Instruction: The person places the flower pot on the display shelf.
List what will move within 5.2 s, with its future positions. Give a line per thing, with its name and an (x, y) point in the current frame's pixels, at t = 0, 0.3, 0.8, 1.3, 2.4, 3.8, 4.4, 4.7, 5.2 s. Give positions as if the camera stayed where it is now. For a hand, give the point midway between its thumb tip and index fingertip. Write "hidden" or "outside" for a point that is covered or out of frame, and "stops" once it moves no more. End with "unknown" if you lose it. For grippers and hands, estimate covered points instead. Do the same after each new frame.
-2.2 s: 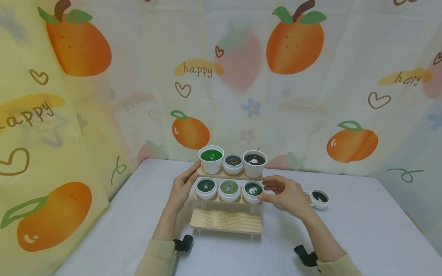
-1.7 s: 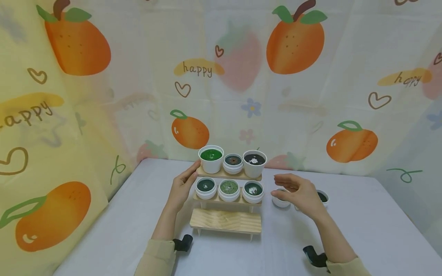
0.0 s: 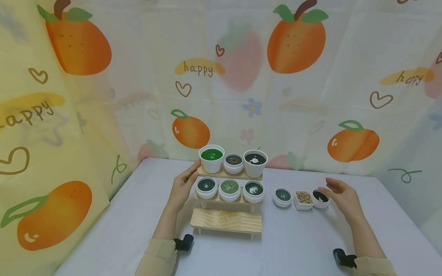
round white pot with black filling: (320, 199) (320, 199) (320, 198) (320, 198) (322, 194) (302, 183) (286, 184) (277, 185) (247, 194)
right hand: (318, 182) (318, 186) (316, 195) (315, 196) (316, 193) (297, 181) (281, 182) (272, 184) (243, 193)

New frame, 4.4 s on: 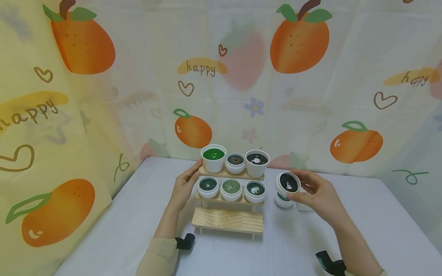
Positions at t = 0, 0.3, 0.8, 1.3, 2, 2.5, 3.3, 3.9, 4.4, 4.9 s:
round white pot with black filling: (288, 184) (279, 185) (249, 194) (222, 209) (207, 216) stops
right hand: (283, 182) (273, 184) (245, 193) (218, 209) (203, 215) (202, 213) (205, 214) (219, 219) (234, 212) (275, 186)

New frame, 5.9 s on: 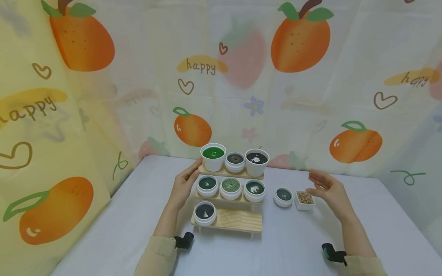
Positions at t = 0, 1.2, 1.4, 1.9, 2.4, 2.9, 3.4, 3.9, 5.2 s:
square white pot with pebbles: (305, 199) (305, 199) (305, 199) (306, 199) (307, 190) (303, 183) (295, 183) (287, 184) (234, 214)
right hand: (303, 178) (300, 197) (301, 199) (302, 197) (301, 189) (298, 181) (291, 181) (283, 182) (231, 214)

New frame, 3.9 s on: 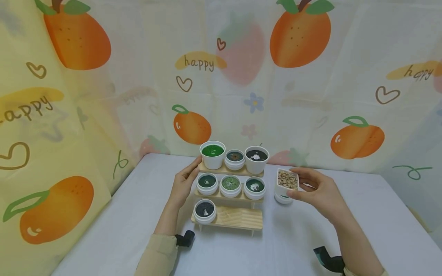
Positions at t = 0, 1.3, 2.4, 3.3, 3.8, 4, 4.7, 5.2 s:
square white pot with pebbles: (287, 182) (234, 213) (228, 213) stops
right hand: (283, 180) (231, 212) (226, 212) (227, 211) (232, 215) (237, 217) (268, 210) (286, 186)

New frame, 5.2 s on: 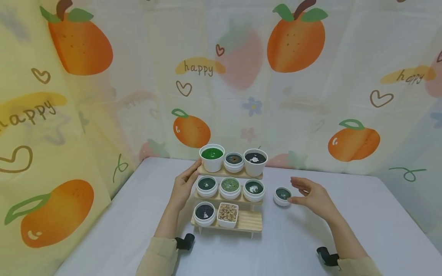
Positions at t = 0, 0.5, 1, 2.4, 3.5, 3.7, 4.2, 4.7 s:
round white pot with teal filling: (282, 196) (282, 196) (282, 196) (280, 195) (275, 208) (273, 211) (263, 214) (258, 215)
right hand: (285, 188) (281, 188) (279, 193) (276, 192) (271, 207) (268, 210) (260, 214) (254, 214)

